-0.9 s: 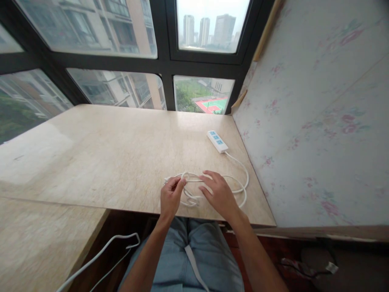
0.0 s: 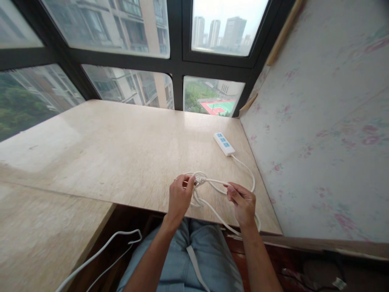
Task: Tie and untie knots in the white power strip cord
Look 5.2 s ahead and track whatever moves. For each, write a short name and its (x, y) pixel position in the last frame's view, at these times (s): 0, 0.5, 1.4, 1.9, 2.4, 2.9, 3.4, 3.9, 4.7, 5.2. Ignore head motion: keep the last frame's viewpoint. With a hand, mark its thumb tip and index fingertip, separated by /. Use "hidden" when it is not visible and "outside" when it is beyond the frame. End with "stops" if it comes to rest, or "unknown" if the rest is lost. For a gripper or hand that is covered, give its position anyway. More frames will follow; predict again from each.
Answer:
white power strip with cord: (213, 182) (213, 187) (217, 187) (211, 183) (209, 181) (202, 178) (195, 185) (198, 179) (197, 182) (194, 179)
left hand: (195, 177)/(194, 181) (195, 177)/(195, 183) (185, 176)/(186, 180) (188, 202)/(191, 185) (190, 196)/(194, 196) (187, 194)/(190, 192) (176, 188)/(179, 188) (157, 169)/(155, 179) (195, 212)/(196, 212) (189, 193)/(186, 182)
right hand: (228, 187)/(224, 185) (227, 193)/(221, 196) (273, 179)/(265, 179) (234, 157)/(235, 155) (215, 159)/(215, 156) (203, 169)/(204, 162) (204, 196)/(200, 200) (230, 180)/(228, 187) (211, 172)/(213, 177) (200, 171)/(202, 174)

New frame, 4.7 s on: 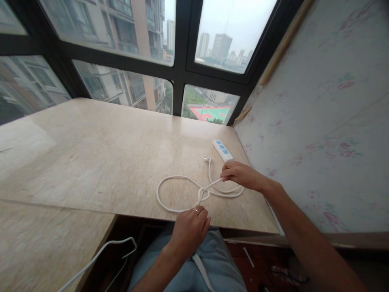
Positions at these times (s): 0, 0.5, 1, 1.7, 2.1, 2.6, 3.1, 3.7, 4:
white power strip with cord: (207, 188) (204, 186) (203, 181) (204, 183) (204, 183) (207, 181) (206, 181) (208, 177) (211, 177)
left hand: (207, 218)/(207, 218) (198, 199)/(194, 188) (205, 195)/(208, 199) (189, 221)/(188, 218) (206, 198)/(204, 191) (197, 209)/(206, 198) (182, 221)/(190, 213) (205, 187)/(206, 181) (207, 192)/(209, 191)
right hand: (220, 178)/(221, 183) (214, 178)/(215, 180) (205, 187)/(205, 182) (209, 184)/(205, 184) (209, 186)/(205, 185) (216, 179)/(212, 177) (215, 179)/(211, 176) (215, 182)/(211, 179) (219, 179)/(216, 178)

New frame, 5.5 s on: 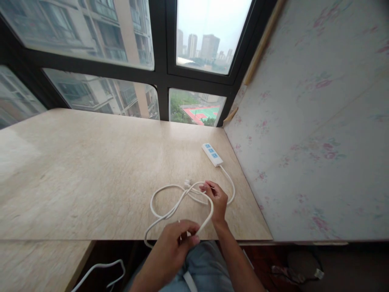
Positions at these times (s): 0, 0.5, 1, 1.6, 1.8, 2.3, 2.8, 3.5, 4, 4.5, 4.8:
white power strip with cord: (193, 188) (191, 193) (188, 193) (183, 193) (191, 191) (188, 180) (177, 164) (180, 161) (180, 161) (181, 160) (180, 179)
right hand: (206, 184)/(205, 183) (205, 184)/(203, 183) (203, 185)/(203, 180) (174, 239)/(164, 219) (188, 222)/(183, 207) (218, 136)/(219, 132) (231, 126)/(233, 122) (249, 129)/(251, 126) (240, 134)/(243, 135) (229, 150)/(228, 148) (226, 170)/(225, 169)

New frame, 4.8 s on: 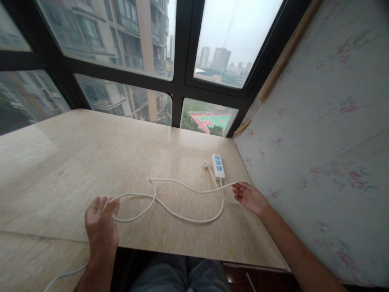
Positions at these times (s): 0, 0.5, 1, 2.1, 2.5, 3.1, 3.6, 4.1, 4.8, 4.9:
white power strip with cord: (191, 190) (187, 213) (187, 212) (195, 213) (199, 212) (199, 196) (199, 192) (201, 188) (198, 194) (197, 195)
left hand: (118, 198)/(102, 199) (121, 208)/(117, 201) (146, 191)/(136, 184) (192, 231)/(199, 239) (205, 224)/(200, 222) (194, 202)/(192, 206) (191, 192)/(190, 193) (193, 191)/(196, 197) (189, 190)/(199, 194) (188, 190)/(198, 195)
right hand: (237, 184)/(237, 183) (234, 212)/(228, 214) (225, 183)/(224, 187) (216, 206)/(209, 201) (211, 186)/(207, 189) (214, 185)/(216, 193) (206, 211)/(204, 213) (221, 205)/(215, 207) (222, 201)/(216, 199) (220, 204)/(217, 200)

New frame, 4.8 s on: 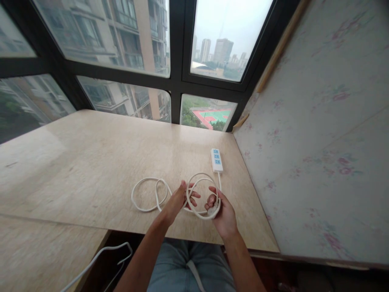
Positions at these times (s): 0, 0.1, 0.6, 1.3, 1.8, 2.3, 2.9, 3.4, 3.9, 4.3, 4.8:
white power strip with cord: (194, 185) (194, 186) (192, 193) (197, 190) (210, 190) (206, 216) (204, 194) (210, 180) (209, 178) (211, 175) (222, 205)
left hand: (185, 180)/(196, 185) (184, 181)/(195, 186) (187, 193)/(192, 193) (193, 191)/(196, 191) (207, 185)/(208, 195) (223, 198)/(214, 207) (203, 192)/(201, 193) (183, 187)/(183, 172) (172, 185)/(170, 183) (164, 173)/(160, 171) (179, 226)/(181, 228)
right hand: (216, 191)/(211, 189) (215, 193)/(212, 190) (214, 210)/(214, 195) (214, 203)/(208, 202) (218, 209)/(216, 205) (215, 204)/(216, 190) (227, 189)/(224, 193) (258, 183)/(252, 184) (279, 181)/(277, 183) (284, 187)/(283, 189) (270, 184)/(269, 187)

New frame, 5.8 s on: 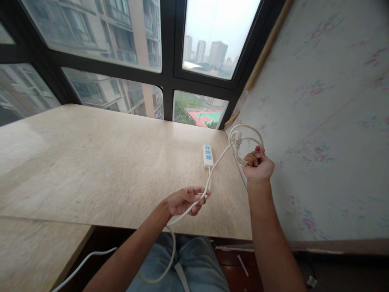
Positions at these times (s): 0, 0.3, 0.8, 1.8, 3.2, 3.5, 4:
white power strip with cord: (211, 172) (210, 174) (211, 169) (204, 173) (202, 172) (204, 178) (205, 180)
left hand: (200, 199)/(208, 193) (201, 167)/(193, 163) (206, 172)/(201, 168) (185, 169)/(187, 170) (199, 161)/(196, 168) (213, 175)/(206, 180) (202, 187)/(201, 177)
right hand: (260, 148)/(259, 148) (257, 148)/(257, 149) (241, 167)/(239, 169) (228, 177)/(229, 181) (216, 178)/(214, 173) (209, 182)/(207, 162) (213, 175)/(209, 177)

